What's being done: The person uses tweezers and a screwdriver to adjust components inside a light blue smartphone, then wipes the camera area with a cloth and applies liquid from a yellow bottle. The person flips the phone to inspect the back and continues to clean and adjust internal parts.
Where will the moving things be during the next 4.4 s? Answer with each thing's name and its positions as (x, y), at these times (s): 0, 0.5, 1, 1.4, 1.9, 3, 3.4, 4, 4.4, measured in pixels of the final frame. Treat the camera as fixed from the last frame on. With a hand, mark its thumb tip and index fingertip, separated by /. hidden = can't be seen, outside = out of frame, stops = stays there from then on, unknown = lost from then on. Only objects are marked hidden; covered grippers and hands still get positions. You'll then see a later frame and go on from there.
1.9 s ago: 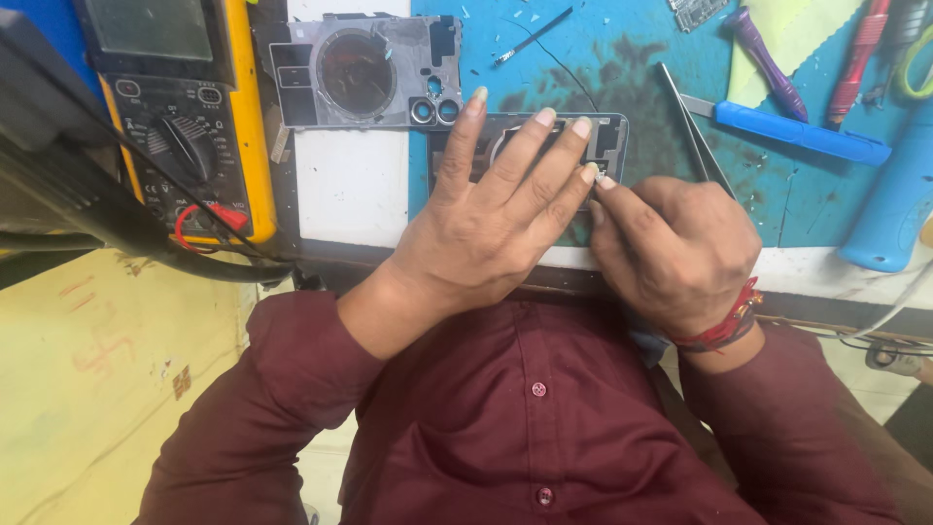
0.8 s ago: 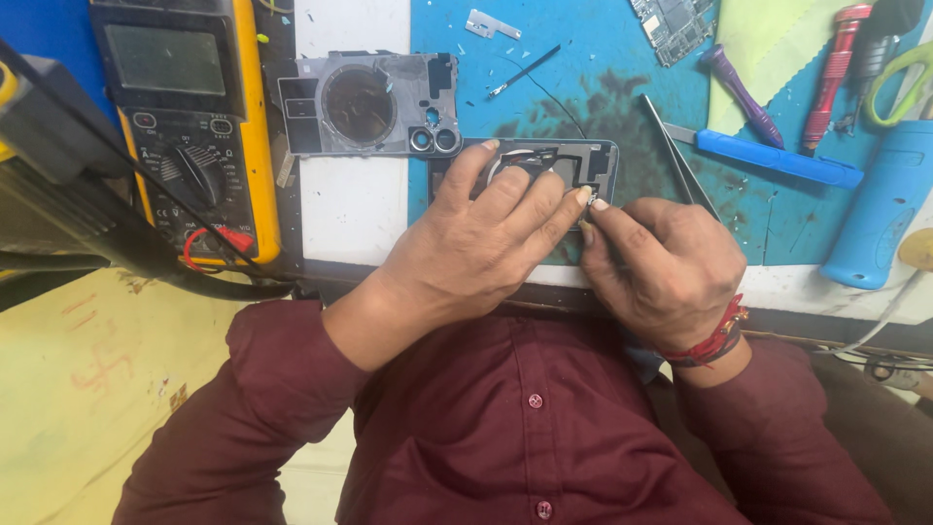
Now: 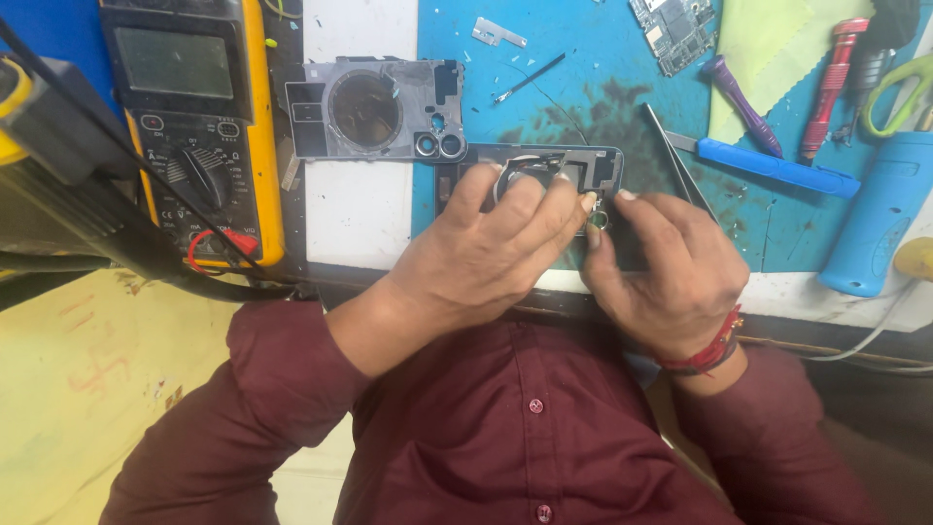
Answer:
light blue phone back panel: (531, 184) (504, 207) (504, 211) (506, 209) (507, 209) (516, 205) stops
metal tweezers: (681, 171) (681, 171) (680, 172) (706, 271) (669, 282) (672, 275) (730, 267) (688, 197) (688, 197)
left hand: (552, 236)/(575, 184) (531, 252)/(554, 199) (529, 251)/(555, 201) (534, 254)/(558, 198) (535, 256)/(559, 195) (547, 252)/(568, 197) (552, 249)/(570, 196) (542, 251)/(563, 195) (544, 251)/(569, 194)
right hand: (601, 226)/(623, 193) (582, 231)/(596, 196) (673, 197)/(698, 197) (643, 228)/(659, 210) (625, 244)/(644, 221) (612, 223)/(641, 220) (675, 186)/(700, 180) (679, 234)/(725, 185) (754, 215)/(782, 173)

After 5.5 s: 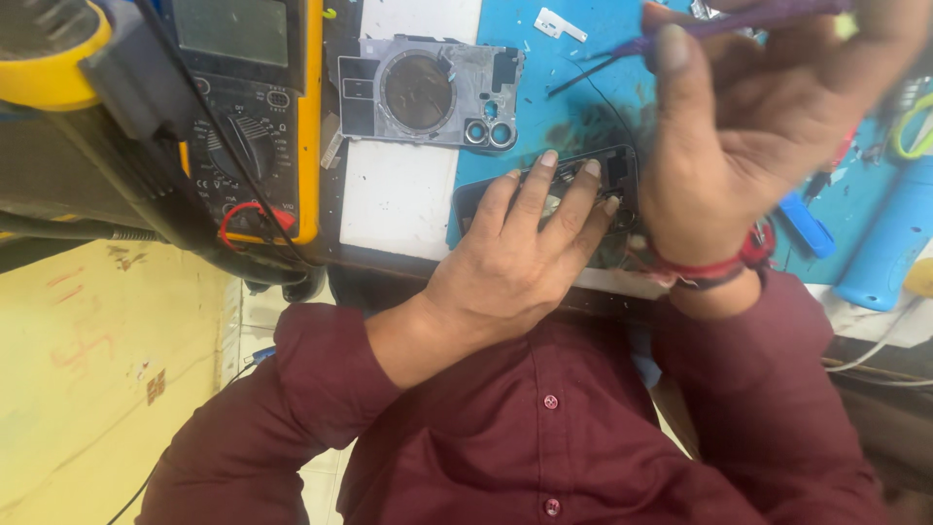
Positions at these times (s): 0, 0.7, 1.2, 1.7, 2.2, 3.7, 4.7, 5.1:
purple screwdriver: (729, 23) (640, 7) (784, 126) (754, 217) (750, 214) (741, 220) (735, 83) (671, 201)
left hand: (579, 251)/(602, 195) (585, 249)/(584, 211) (574, 248)/(602, 189) (567, 246)/(597, 191) (572, 248)/(601, 190) (572, 245)/(600, 189) (583, 248)/(609, 188) (586, 247)/(609, 188)
right hand: (743, 69)/(831, 22) (675, 28)/outside (735, 136)/(903, 104) (712, 219)/(864, 225) (714, 218)/(861, 224) (701, 221)/(844, 230) (708, 87)/(785, 54) (657, 139)/(630, 119)

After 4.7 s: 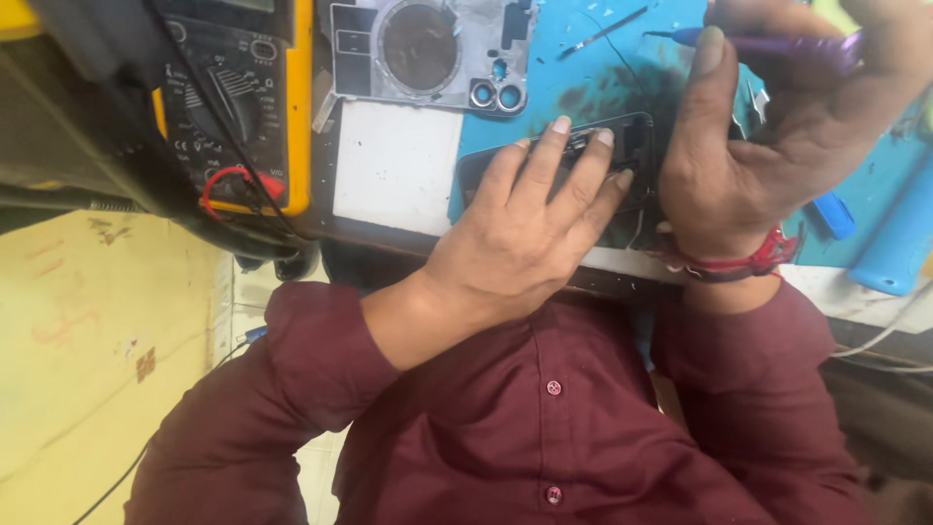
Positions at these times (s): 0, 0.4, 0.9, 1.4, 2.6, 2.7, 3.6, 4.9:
purple screwdriver: (765, 45) (687, 177) (718, 184) (553, 54) hidden hidden (775, 23) (747, 184)
metal phone plate with charging coil: (432, 50) (432, 50) (432, 50) (428, 50) (825, 32) stops
left hand: (589, 226)/(619, 164) (592, 226)/(619, 163) (598, 227)/(626, 162) (603, 228)/(621, 166) (598, 223)/(629, 161) (599, 224)/(628, 162) (597, 229)/(626, 161) (570, 222)/(609, 163)
right hand: (732, 53)/(821, 14) (673, 110)/(646, 87) (687, 101)/(643, 75) (531, 124)/(535, 4) (824, 50)/outside (806, 36)/outside (705, 45)/outside (746, 176)/(860, 159)

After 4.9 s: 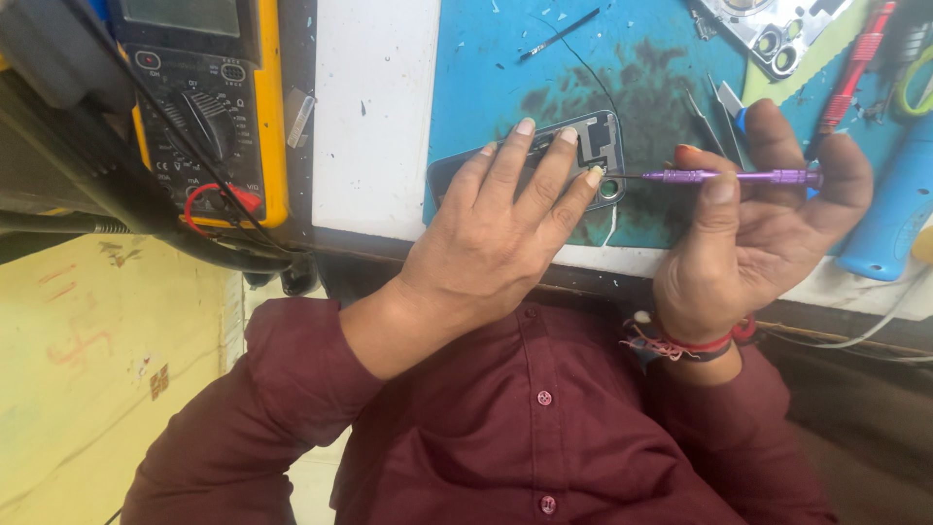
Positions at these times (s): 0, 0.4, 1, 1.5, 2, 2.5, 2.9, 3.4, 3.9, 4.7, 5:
purple screwdriver: (729, 176) (740, 178) (736, 173) (735, 176) (668, 196) (676, 189) (681, 181) (692, 185) (670, 179) (684, 175) (675, 176)
right hand: (727, 168)/(840, 144) (739, 174)/(854, 151) (731, 174)/(837, 151) (736, 171)/(848, 151) (660, 187)/(696, 191) (638, 177)/(707, 139) (641, 176)/(691, 145) (671, 207)/(730, 213) (662, 191)/(704, 187) (663, 185)/(730, 198) (659, 185)/(703, 179)

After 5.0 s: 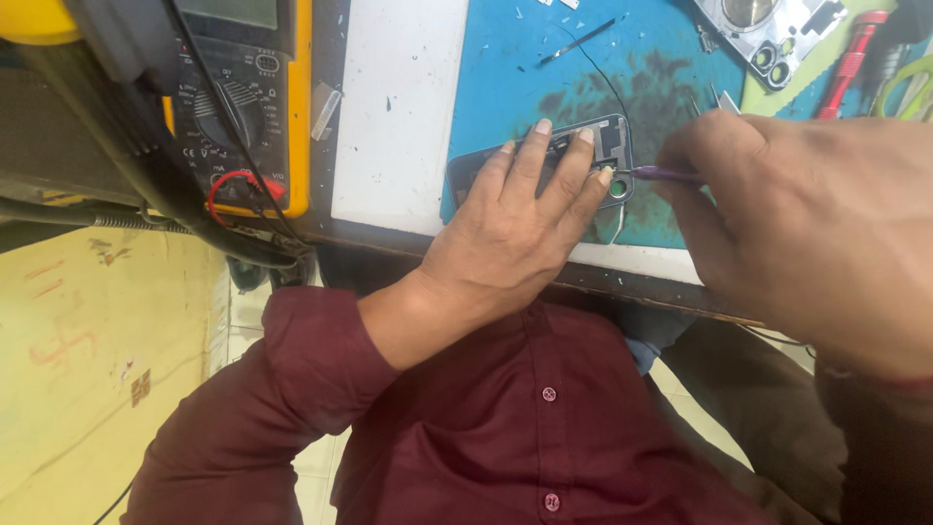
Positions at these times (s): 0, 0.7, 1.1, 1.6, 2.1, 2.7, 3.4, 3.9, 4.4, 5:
light blue phone back panel: (542, 176) (538, 176) (527, 164) (580, 168) (600, 227) (609, 243) (607, 261) (610, 265) (598, 278) (600, 293)
purple screwdriver: (682, 175) (907, 48) (851, 115) stops
left hand: (572, 219)/(600, 162) (566, 203)/(595, 143) (533, 201)/(542, 164) (536, 133)/(556, 112) (556, 204)/(581, 197) (593, 243)/(595, 223) (589, 258)/(598, 239) (584, 266)/(589, 247) (586, 264)/(597, 236) (586, 282)/(598, 236)
right hand: (663, 186)/(703, 182) (909, 111)/(906, 70) (833, 160)/(911, 114) (601, 203)/(603, 155) (618, 234)/(609, 199) (647, 207)/(655, 188) (627, 231)/(642, 205) (624, 240)/(637, 211) (631, 258)/(626, 239) (636, 260)/(625, 240)

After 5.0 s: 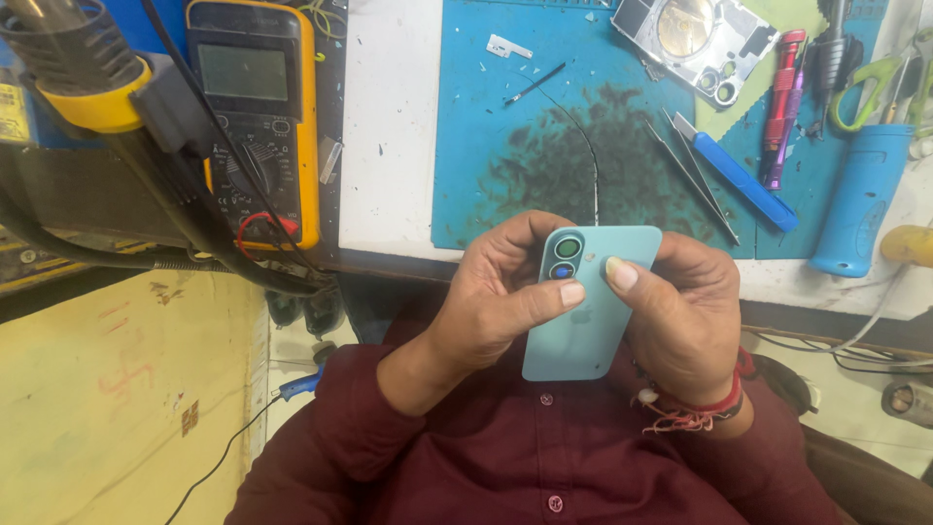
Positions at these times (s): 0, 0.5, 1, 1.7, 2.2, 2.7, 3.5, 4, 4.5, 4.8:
light blue phone back panel: (589, 303) (583, 303) (583, 282) (589, 277) (560, 250) (564, 248) (564, 257) (561, 267) stops
blue utility knife: (741, 178) (741, 178) (741, 178) (741, 178) (731, 170) (766, 185) (719, 288) (704, 284) stops
left hand: (572, 293)/(580, 250) (562, 294)/(570, 261) (580, 267)/(580, 262) (567, 274)/(578, 233) (545, 242)/(565, 219) (550, 239)/(566, 210) (556, 240)/(569, 232) (564, 244)/(579, 236) (569, 246)/(584, 237) (571, 247)/(587, 236)
right hand: (623, 271)/(611, 253) (611, 282)/(606, 274) (604, 277)/(607, 258) (613, 262)/(613, 250) (717, 186)/(734, 165) (776, 210)/(777, 190) (655, 234)/(673, 204) (617, 247)/(633, 231) stops

